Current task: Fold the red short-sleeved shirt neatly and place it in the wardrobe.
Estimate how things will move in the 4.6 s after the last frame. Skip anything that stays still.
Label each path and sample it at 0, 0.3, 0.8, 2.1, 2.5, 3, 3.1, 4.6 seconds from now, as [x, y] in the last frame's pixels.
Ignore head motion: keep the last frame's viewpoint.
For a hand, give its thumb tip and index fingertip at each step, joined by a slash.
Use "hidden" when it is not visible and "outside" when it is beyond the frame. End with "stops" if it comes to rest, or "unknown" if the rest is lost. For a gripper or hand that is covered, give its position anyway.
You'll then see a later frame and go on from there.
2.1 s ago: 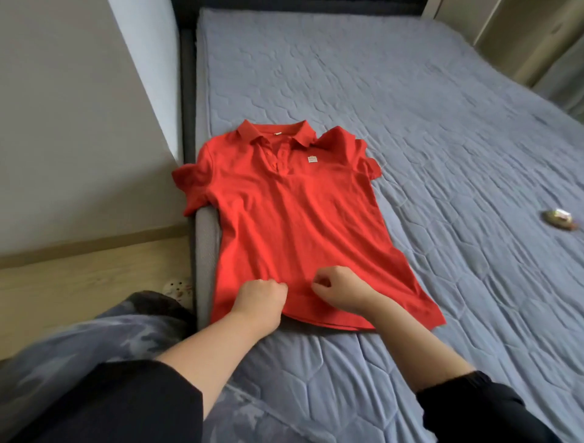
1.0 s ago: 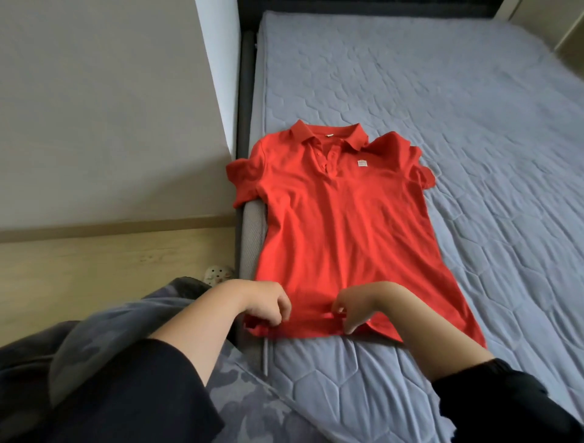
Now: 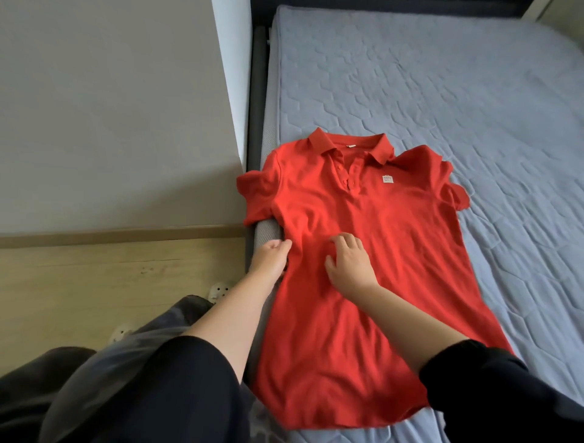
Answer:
red polo shirt: [370, 274] [371, 272] [361, 274] [361, 277] [363, 271] [370, 251] [369, 246] [369, 238]
left hand: [289, 240]/[292, 246] [291, 247]/[287, 244] [260, 236]/[252, 235] [374, 304]/[380, 276] [289, 249]/[273, 225] [260, 199]/[264, 206] [256, 195]/[259, 200] [294, 221]/[297, 223]
right hand: [331, 258]/[331, 241] [327, 256]/[330, 239] [332, 261]/[337, 240] [439, 304]/[461, 288] [327, 232]/[339, 212] [312, 225]/[323, 226] [311, 221]/[323, 220] [329, 195]/[333, 200]

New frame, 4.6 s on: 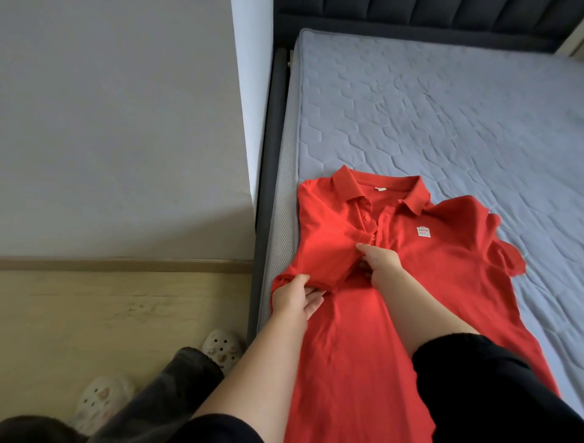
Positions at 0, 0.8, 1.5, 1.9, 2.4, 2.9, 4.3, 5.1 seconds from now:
red polo shirt: [401, 306] [393, 322] [386, 331] [388, 332] [384, 324] [389, 318] [392, 343] [390, 350]
left hand: [311, 279]/[315, 283] [373, 280]/[355, 250] [418, 306]/[409, 269] [408, 283]/[408, 268] [396, 271]/[403, 262] [365, 248]/[376, 238] [294, 261]/[313, 257] [305, 253]/[304, 259]
right hand: [353, 245]/[359, 253] [394, 274]/[390, 256] [506, 259]/[496, 275] [506, 252]/[512, 265] [476, 303]/[456, 287] [431, 261]/[432, 260] [479, 274]/[472, 262] [459, 266]/[468, 280]

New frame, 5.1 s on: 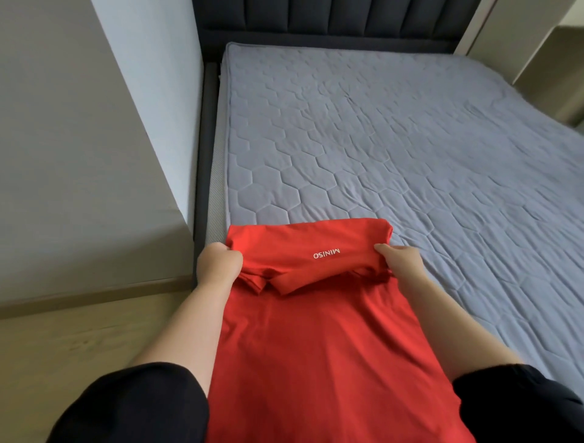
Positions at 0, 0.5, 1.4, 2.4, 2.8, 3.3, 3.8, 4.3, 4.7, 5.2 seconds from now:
red polo shirt: [324, 333] [324, 328] [326, 323] [333, 342] [329, 359] [326, 355] [325, 361] [332, 355] [324, 307] [330, 332]
left hand: [235, 258]/[234, 264] [238, 234]/[226, 249] [283, 251]/[274, 224] [233, 269]/[248, 255] [269, 335]/[263, 318] [311, 305]/[304, 272] [267, 276]/[252, 250] [256, 279]/[254, 265] [234, 261]/[238, 252] [234, 364]/[242, 364]
right hand: [375, 247]/[380, 259] [384, 221]/[386, 240] [360, 250]/[369, 221] [390, 253]/[391, 244] [416, 317]/[405, 307] [339, 290]/[338, 263] [384, 275]/[397, 250] [378, 262]/[373, 253] [394, 233]/[394, 229] [437, 364]/[420, 335]

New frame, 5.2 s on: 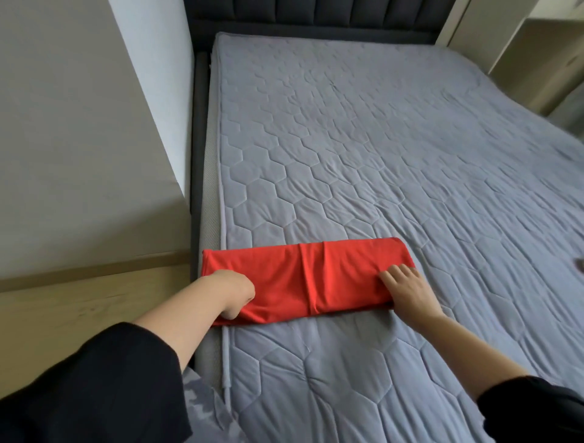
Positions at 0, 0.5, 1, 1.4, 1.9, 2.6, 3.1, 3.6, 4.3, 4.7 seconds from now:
red polo shirt: [310, 279] [310, 280] [311, 281] [310, 283] [308, 283] [315, 279] [301, 273] [289, 263] [311, 273] [312, 274]
left hand: [229, 301]/[236, 304] [289, 261]/[284, 241] [280, 274]/[276, 248] [261, 278]/[256, 253] [237, 270]/[206, 250] [237, 266]/[234, 265] [241, 236]/[228, 243] [243, 208]/[251, 218] [296, 289]/[297, 259] [296, 292]/[298, 261]
right hand: [400, 305]/[386, 281] [393, 301]/[395, 278] [390, 293]/[385, 291] [335, 263]/[336, 245] [354, 245]/[369, 228] [302, 256]/[307, 244] [297, 247]/[294, 240] [264, 225]/[247, 234] [347, 270]/[351, 277] [335, 256]/[336, 274]

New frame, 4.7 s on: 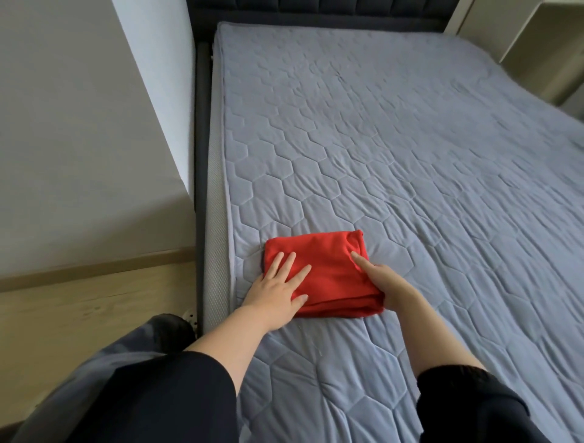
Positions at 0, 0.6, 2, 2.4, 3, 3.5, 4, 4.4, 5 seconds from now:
red polo shirt: [322, 274] [306, 254] hidden hidden hidden hidden hidden hidden hidden
left hand: [306, 293]/[308, 261] [282, 241]/[284, 236] unknown
right hand: [346, 256]/[347, 274] [321, 234]/[313, 239] unknown

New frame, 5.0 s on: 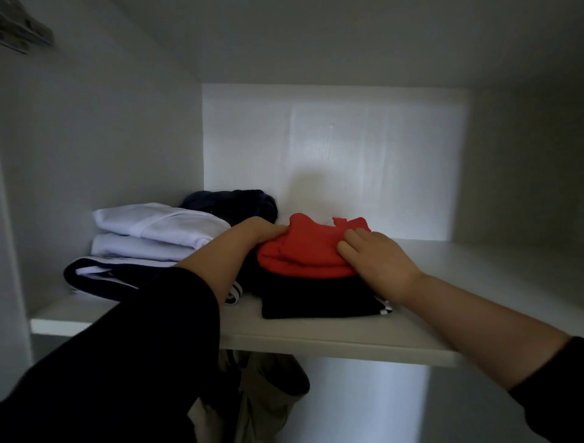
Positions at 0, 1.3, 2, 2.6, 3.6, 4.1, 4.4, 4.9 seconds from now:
red polo shirt: [312, 248] [327, 251] [306, 250] stops
left hand: [287, 226]/[266, 229] [327, 247]/[321, 232] outside unknown
right hand: [359, 258]/[347, 253] [355, 246]/[360, 252] outside unknown

